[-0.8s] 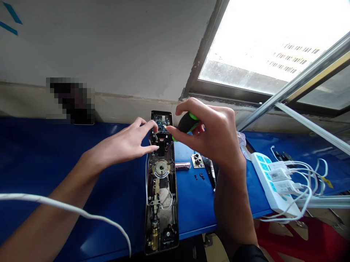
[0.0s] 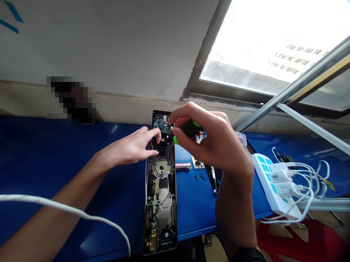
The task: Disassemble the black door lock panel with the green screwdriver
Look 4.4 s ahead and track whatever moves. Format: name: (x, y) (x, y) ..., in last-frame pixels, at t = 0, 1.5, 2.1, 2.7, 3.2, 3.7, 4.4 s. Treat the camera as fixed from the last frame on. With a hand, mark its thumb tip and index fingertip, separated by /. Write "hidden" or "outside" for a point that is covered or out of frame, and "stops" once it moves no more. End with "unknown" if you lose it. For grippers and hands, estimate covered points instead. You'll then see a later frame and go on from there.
green and black screwdriver: (186, 131) (188, 128) (191, 127) (193, 128) (193, 126) (199, 125) hidden
left hand: (158, 152)/(158, 142) (163, 146)/(165, 147) (164, 148)/(166, 149) (156, 151)/(158, 155) (158, 152)/(161, 153) (162, 154)/(163, 151) (183, 156)/(180, 163)
right hand: (180, 132)/(170, 125) (178, 131)/(180, 121) (189, 132)/(184, 122) (185, 128)/(181, 114) (189, 130)/(179, 111) (199, 129)/(188, 111) unknown

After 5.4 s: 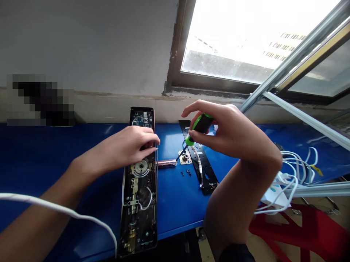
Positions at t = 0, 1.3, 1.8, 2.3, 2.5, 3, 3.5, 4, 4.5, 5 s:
green and black screwdriver: (197, 130) (133, 121) (132, 122) (125, 124) (127, 124) (127, 128) (128, 131) (127, 133) (122, 136) (116, 140)
left hand: (157, 148)/(157, 149) (131, 146)/(132, 136) (129, 149)/(132, 138) (128, 150)/(134, 142) (129, 152)/(134, 144) (129, 156)/(136, 146) (131, 156)/(136, 146) (129, 156)/(135, 147) (130, 157)/(134, 149) (130, 156)/(133, 150)
right hand: (193, 135)/(182, 119) (136, 124)/(119, 111) (130, 126)/(118, 113) (113, 125)/(108, 115) (115, 126)/(112, 114) (116, 131)/(110, 117) (122, 134)/(113, 125) (120, 136)/(110, 130) (122, 140)/(103, 132) (113, 140)/(89, 130)

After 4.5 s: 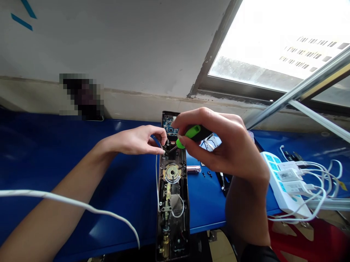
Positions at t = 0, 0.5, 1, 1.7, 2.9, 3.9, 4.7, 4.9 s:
left hand: (167, 154)/(167, 147) (166, 153)/(166, 147) (167, 154)/(166, 146) (166, 153)/(163, 147) (167, 150)/(165, 146) (166, 148)/(164, 144) stops
right hand: (186, 139)/(175, 131) (179, 138)/(165, 129) (186, 140)/(170, 125) (183, 139)/(173, 123) (185, 136)/(175, 121) (191, 137)/(179, 124) (190, 141)/(180, 126) (188, 138)/(185, 132)

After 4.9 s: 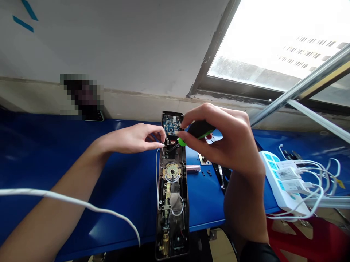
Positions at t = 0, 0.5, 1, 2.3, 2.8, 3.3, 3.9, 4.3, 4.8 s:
green and black screwdriver: (193, 132) (193, 131) (193, 131) (241, 135) (254, 137) (260, 135) (253, 113) (212, 116) (209, 120)
left hand: (164, 147)/(163, 144) (164, 147)/(164, 143) (165, 147)/(166, 143) (188, 162)/(188, 167) (199, 153)/(199, 158) (199, 154)/(201, 158) (178, 140)/(177, 138) (173, 148)/(176, 147) (174, 149)/(179, 146)
right hand: (187, 137)/(184, 131) (188, 139)/(180, 126) (186, 138)/(181, 128) (237, 143)/(228, 126) (250, 142)/(242, 127) (256, 141)/(250, 128) (242, 118)/(254, 96) (207, 119)/(205, 105) (202, 121)/(202, 109)

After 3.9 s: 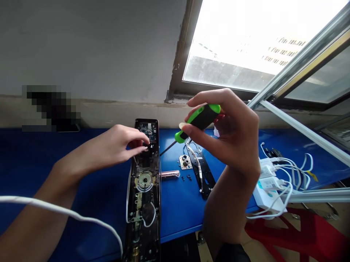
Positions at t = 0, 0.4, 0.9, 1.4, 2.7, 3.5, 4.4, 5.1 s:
green and black screwdriver: (192, 125) (162, 128) (160, 132) (157, 134) (155, 136) (157, 134) (155, 133) (160, 132)
left hand: (147, 149)/(149, 146) (144, 158)/(149, 156) (145, 159)/(152, 154) (145, 158)/(153, 155) (144, 156)/(145, 142) (146, 156)/(147, 145) (144, 153)/(142, 144) (141, 152)/(137, 146)
right hand: (186, 130)/(190, 110) (159, 130)/(153, 117) (155, 133)/(152, 122) (154, 134)/(148, 124) (148, 138)/(142, 128) (153, 138)/(143, 121) (161, 138)/(133, 118) (161, 131)/(142, 116)

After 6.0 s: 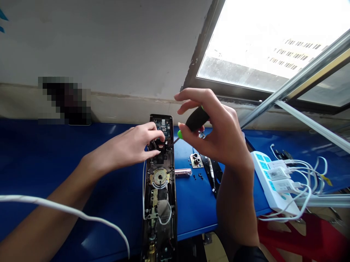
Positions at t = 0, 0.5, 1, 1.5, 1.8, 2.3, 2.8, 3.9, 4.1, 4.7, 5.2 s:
green and black screwdriver: (190, 124) (191, 125) (200, 121) (224, 116) (224, 128) (231, 139) (234, 140) (181, 99) (157, 106) (173, 110) (188, 104)
left hand: (160, 150)/(163, 144) (160, 151)/(163, 145) (163, 152)/(164, 145) (169, 147)/(167, 150) (178, 151)/(176, 158) (183, 154)/(186, 158) (188, 156)/(192, 160) (147, 139)/(150, 137) (146, 140)/(150, 139) (149, 136)/(153, 139) (155, 140)/(160, 142)
right hand: (187, 129)/(176, 103) (187, 132)/(177, 105) (196, 130)/(190, 105) (217, 124)/(223, 99) (221, 134)/(212, 114) (230, 144)/(220, 127) (233, 143)/(223, 128) (172, 104)/(187, 70) (154, 113)/(153, 83) (160, 123)/(155, 79) (177, 108)/(186, 73)

